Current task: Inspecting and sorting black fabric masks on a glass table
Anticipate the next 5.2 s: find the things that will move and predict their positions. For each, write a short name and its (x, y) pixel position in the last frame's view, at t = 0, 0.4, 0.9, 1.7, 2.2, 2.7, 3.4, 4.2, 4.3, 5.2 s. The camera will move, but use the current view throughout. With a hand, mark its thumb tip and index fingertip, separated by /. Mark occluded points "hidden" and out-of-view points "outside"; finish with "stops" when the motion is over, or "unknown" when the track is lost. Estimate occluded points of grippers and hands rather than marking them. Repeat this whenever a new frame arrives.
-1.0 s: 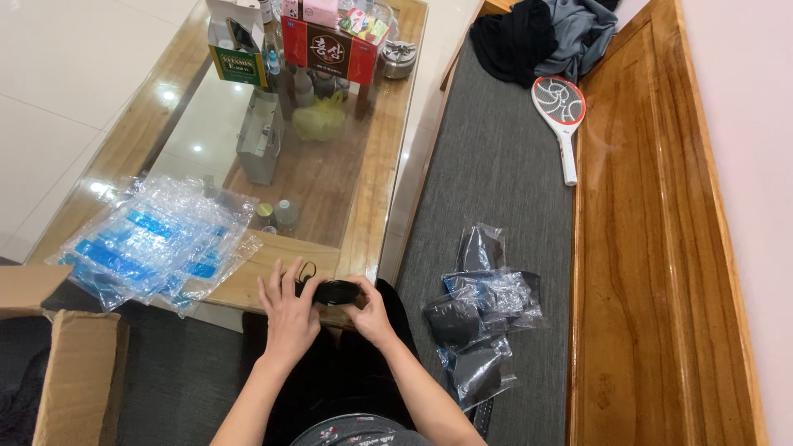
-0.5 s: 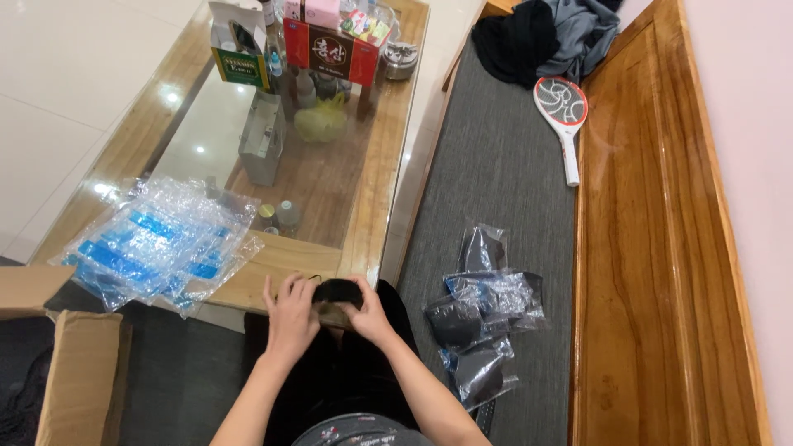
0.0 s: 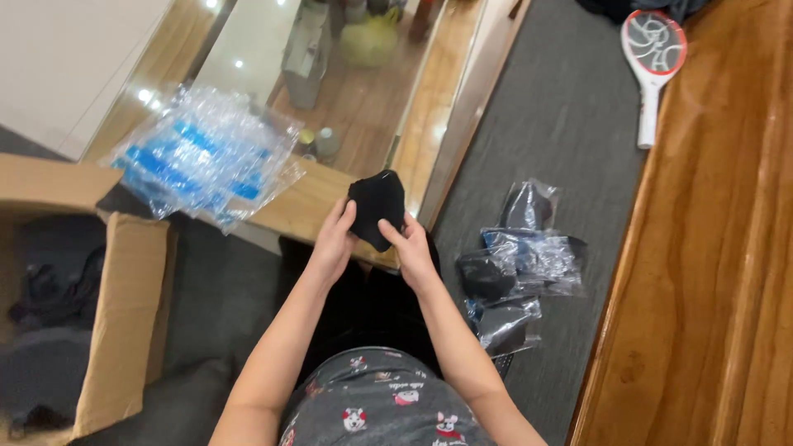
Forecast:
black fabric mask stack: (377, 208) (366, 209) (376, 212) (379, 215) (385, 216) (418, 212) (394, 218) (400, 225) (401, 226) (386, 218)
clear plastic bag with blue print: hidden hidden hidden (215, 151) (277, 159) (342, 198) (338, 192) (375, 187) (377, 188) (374, 202)
left hand: (361, 191)/(347, 189) (336, 195)/(355, 191) (302, 182)/(294, 181) (175, 156)/(179, 142) (263, 197)/(281, 170) (357, 223)/(352, 215) (363, 215)/(361, 212) (391, 237)/(400, 226) (392, 240)/(402, 228) (378, 222)/(369, 212)
right hand: (377, 218)/(384, 205) (369, 221)/(385, 211) (377, 215)/(391, 211) (383, 221)/(386, 211) (386, 221)/(395, 213) (421, 216)/(433, 212) (396, 221)/(406, 221) (395, 223)/(401, 219) (396, 221)/(401, 220) (396, 206)/(396, 208)

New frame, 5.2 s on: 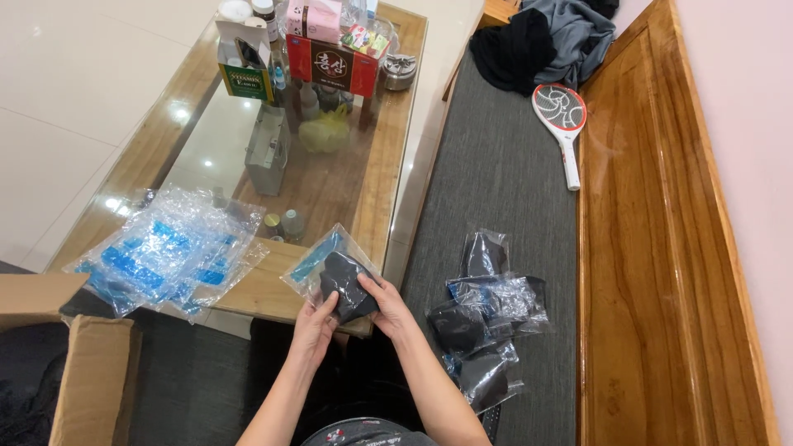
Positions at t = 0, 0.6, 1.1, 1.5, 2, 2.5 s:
black fabric mask stack: (347, 285) (348, 280) (340, 276) (342, 279) (328, 307) (336, 297)
clear plastic bag with blue print: (333, 271) (345, 280) (336, 279) (338, 287) (328, 309) (336, 298)
left hand: (339, 290)/(331, 281) (353, 302)/(352, 289) (338, 295)/(346, 290) (348, 303)/(352, 297) (340, 324)/(335, 283) (341, 314)/(326, 287)
right hand: (354, 272)/(355, 274) (378, 263)/(365, 274) (350, 288)/(349, 275) (346, 288)/(351, 275) (341, 322)/(321, 293) (332, 318)/(343, 273)

